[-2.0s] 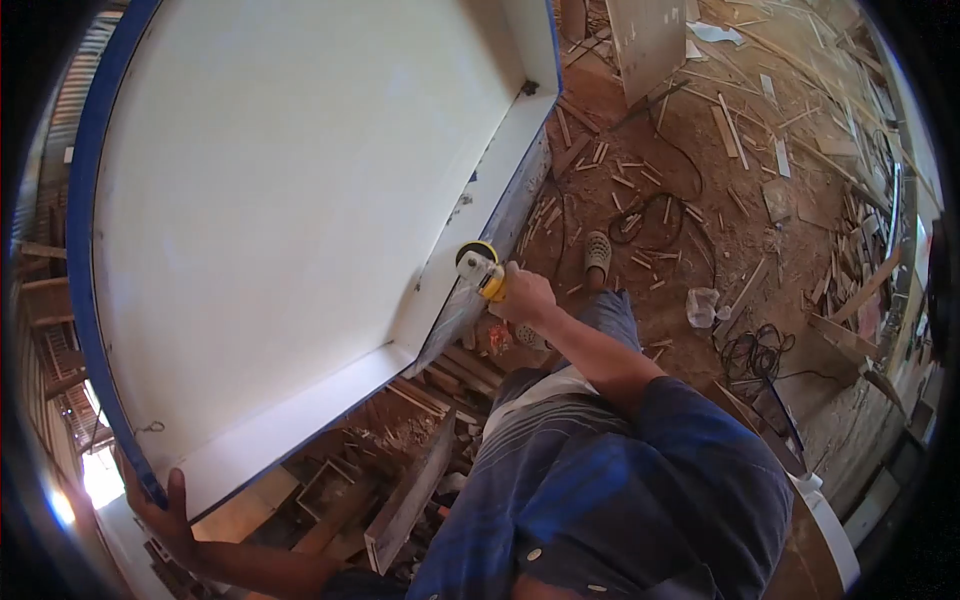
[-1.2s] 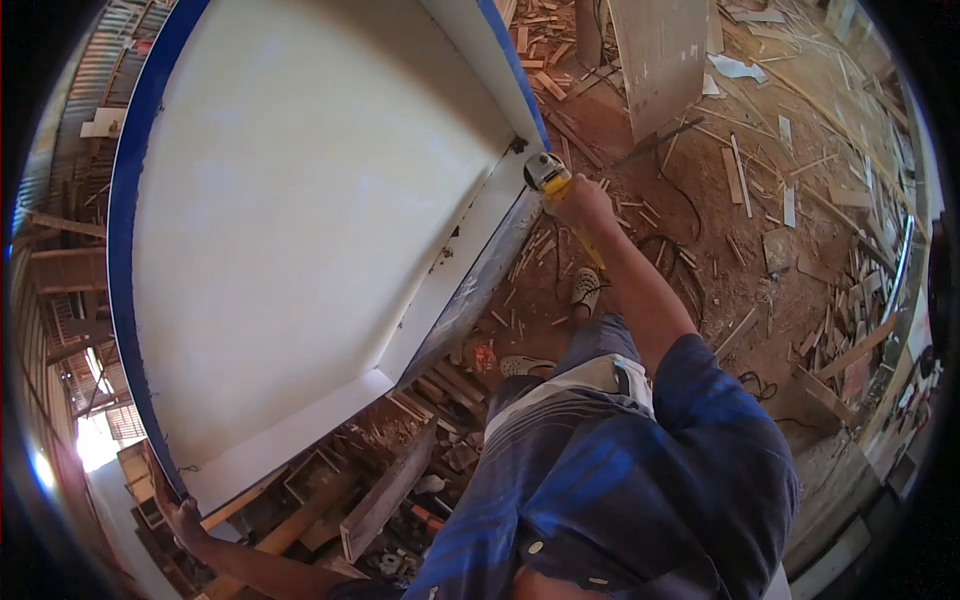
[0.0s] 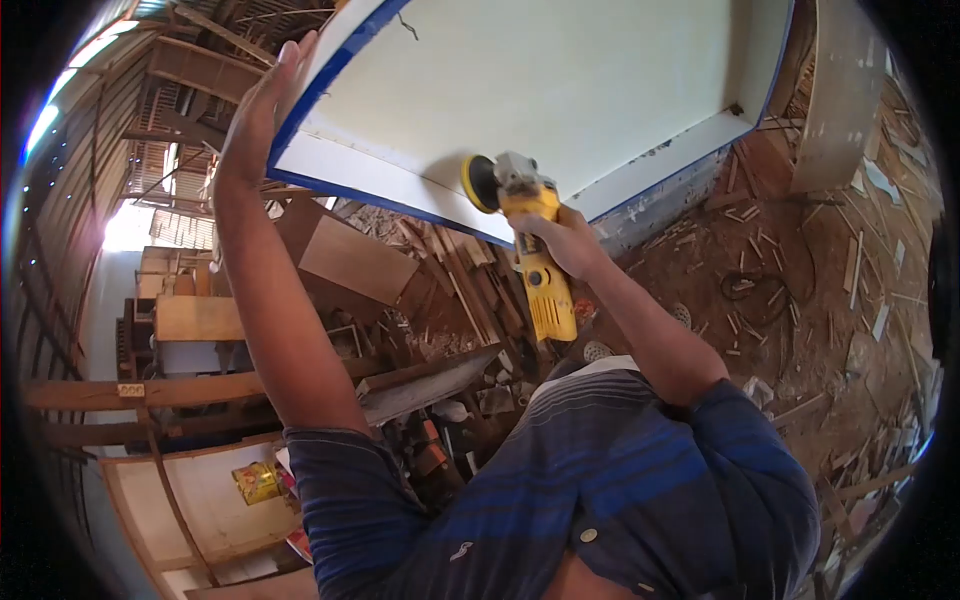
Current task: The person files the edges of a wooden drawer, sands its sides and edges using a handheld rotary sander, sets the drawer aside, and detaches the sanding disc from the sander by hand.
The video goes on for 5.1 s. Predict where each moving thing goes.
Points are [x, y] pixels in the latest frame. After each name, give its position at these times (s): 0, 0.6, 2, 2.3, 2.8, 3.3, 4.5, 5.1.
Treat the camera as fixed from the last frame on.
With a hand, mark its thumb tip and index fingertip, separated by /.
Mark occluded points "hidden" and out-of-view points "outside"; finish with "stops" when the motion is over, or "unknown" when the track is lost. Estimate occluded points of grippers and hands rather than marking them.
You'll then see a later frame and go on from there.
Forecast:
white wooden drawer with blue edges: [525, 90] [546, 84] [513, 113] [492, 122] [502, 112] [525, 110] [483, 130] [465, 130]
yellow handheld rotary sander: [533, 232] [402, 231] [456, 260] [473, 265] [448, 254] [472, 246] [510, 272] [532, 280]
left hand: [284, 47]/[314, 42] [256, 66]/[300, 50] [296, 79]/[308, 51] [299, 84]/[312, 55] [301, 76]/[306, 48] [317, 58]/[306, 45] [317, 63]/[314, 49] [286, 71]/[271, 53]
right hand: [515, 224]/[520, 222] [357, 217]/[373, 214] [427, 233]/[435, 242] [448, 241]/[451, 247] [417, 230]/[424, 236] [443, 219]/[448, 221] [493, 247]/[492, 255] [517, 255]/[515, 261]

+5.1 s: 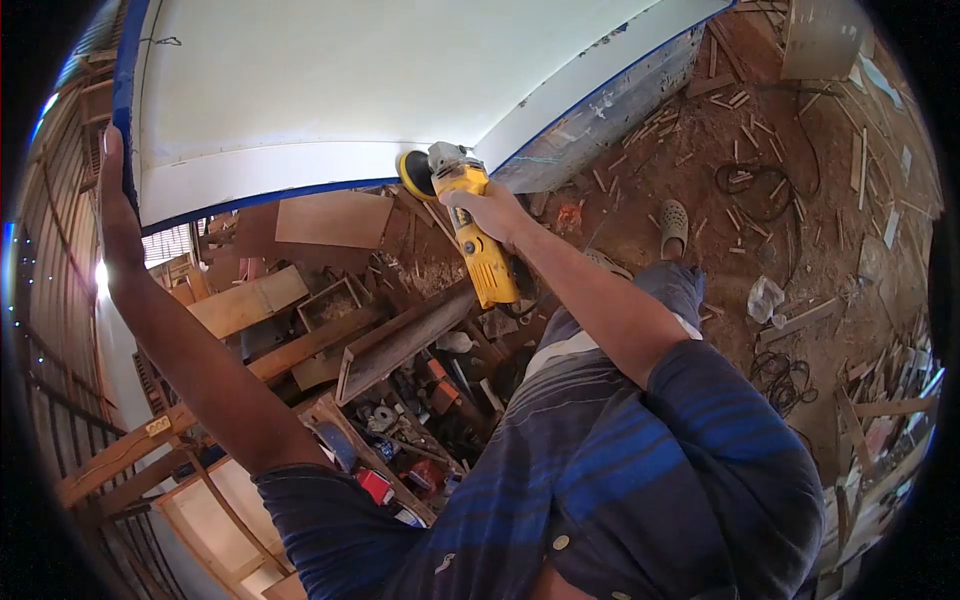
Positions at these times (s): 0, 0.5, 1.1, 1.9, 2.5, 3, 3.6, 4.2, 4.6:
white wooden drawer with blue edges: [367, 67] [387, 61] outside outside outside outside outside outside outside
yellow handheld rotary sander: [471, 220] [491, 203] [513, 170] [533, 155] [593, 76] [596, 64] [654, 2] outside outside
left hand: [102, 149]/[101, 124] [141, 125]/[131, 105] [420, 239]/[397, 221] [544, 248]/[525, 218] [612, 179]/[563, 164] [619, 167]/[561, 152] [545, 148]/[534, 138] [523, 55]/[492, 36] [538, 38]/[525, 33]
right hand: [444, 197]/[449, 202] [469, 175]/[471, 182] [494, 142]/[492, 143] [512, 130]/[512, 131] [582, 37]/[580, 30] [584, 25]/[585, 21] outside outside outside

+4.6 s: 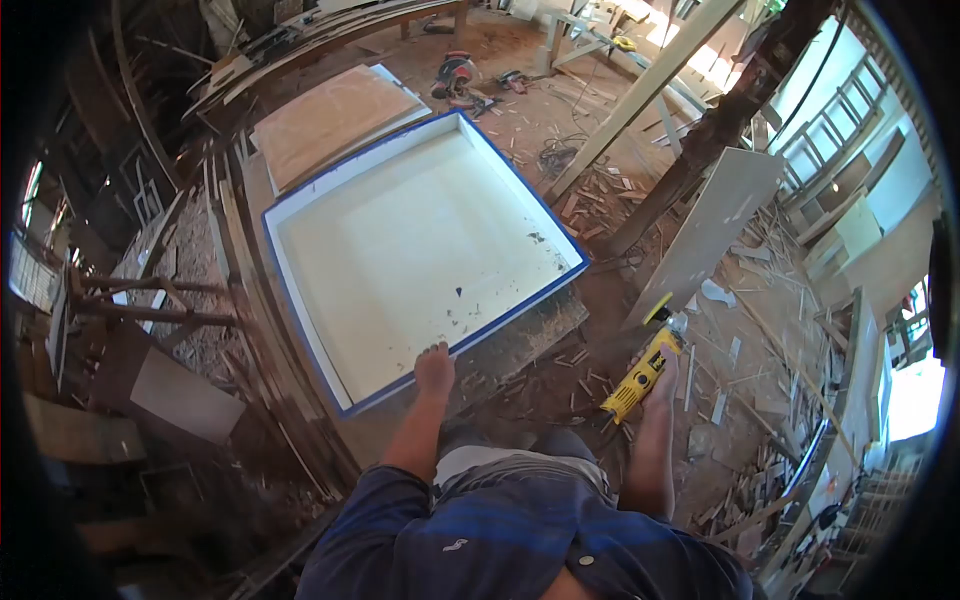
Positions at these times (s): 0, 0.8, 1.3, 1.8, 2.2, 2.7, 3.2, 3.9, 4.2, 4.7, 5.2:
white wooden drawer with blue edges: [415, 255] [467, 273] [526, 204] [367, 133] [351, 139] hidden hidden [448, 144] [517, 240] [471, 294] [500, 272]
yellow handheld rotary sander: [648, 367] [661, 253] [670, 260] [660, 273] [652, 284] hidden hidden [655, 260] [680, 252] [692, 250] [675, 237]
round worn sanding disc: hidden hidden hidden hidden hidden hidden hidden hidden [677, 198] [696, 195] [644, 181]
left hand: [454, 360]/[444, 352] [498, 408]/[492, 408] [484, 337]/[458, 341] [306, 37]/[267, 67] [305, 18]/[269, 53] unknown
right hand: [666, 344]/[652, 348] [666, 236]/[656, 245] [676, 238]/[667, 242] [670, 248]/[657, 254] [662, 260]/[649, 266] unknown

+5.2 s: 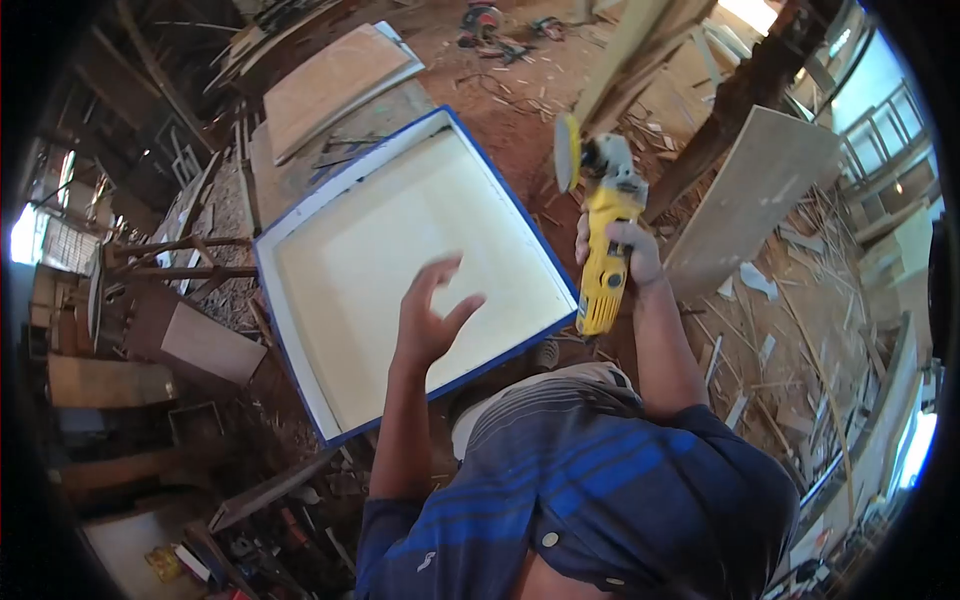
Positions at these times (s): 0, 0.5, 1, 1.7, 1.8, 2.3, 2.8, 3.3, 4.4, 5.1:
yellow handheld rotary sander: [609, 237] [561, 251] [559, 246] [565, 248] [567, 250] [570, 256] [570, 254] [582, 252] [628, 219] [736, 245]
round worn sanding disc: [562, 153] [471, 203] [465, 203] [475, 219] [478, 221] [507, 214] [512, 190] [524, 195] [565, 166] [613, 213]
left hand: [483, 307]/[456, 266] [498, 252]/[448, 159] [486, 228]/[454, 175] [470, 230]/[474, 200] [472, 232]/[475, 201] [501, 222]/[494, 199] [543, 208]/[492, 187] [514, 191]/[511, 202] [539, 121]/[569, 137] [603, 197]/[600, 205]
right hand: [615, 229]/[587, 207] [558, 263]/[530, 238] [551, 256]/[528, 236] [569, 273]/[536, 237] [572, 274]/[535, 236] [591, 270]/[538, 239] [594, 258]/[541, 233] [618, 258]/[550, 218] [634, 255]/[610, 189] [764, 261]/[736, 209]

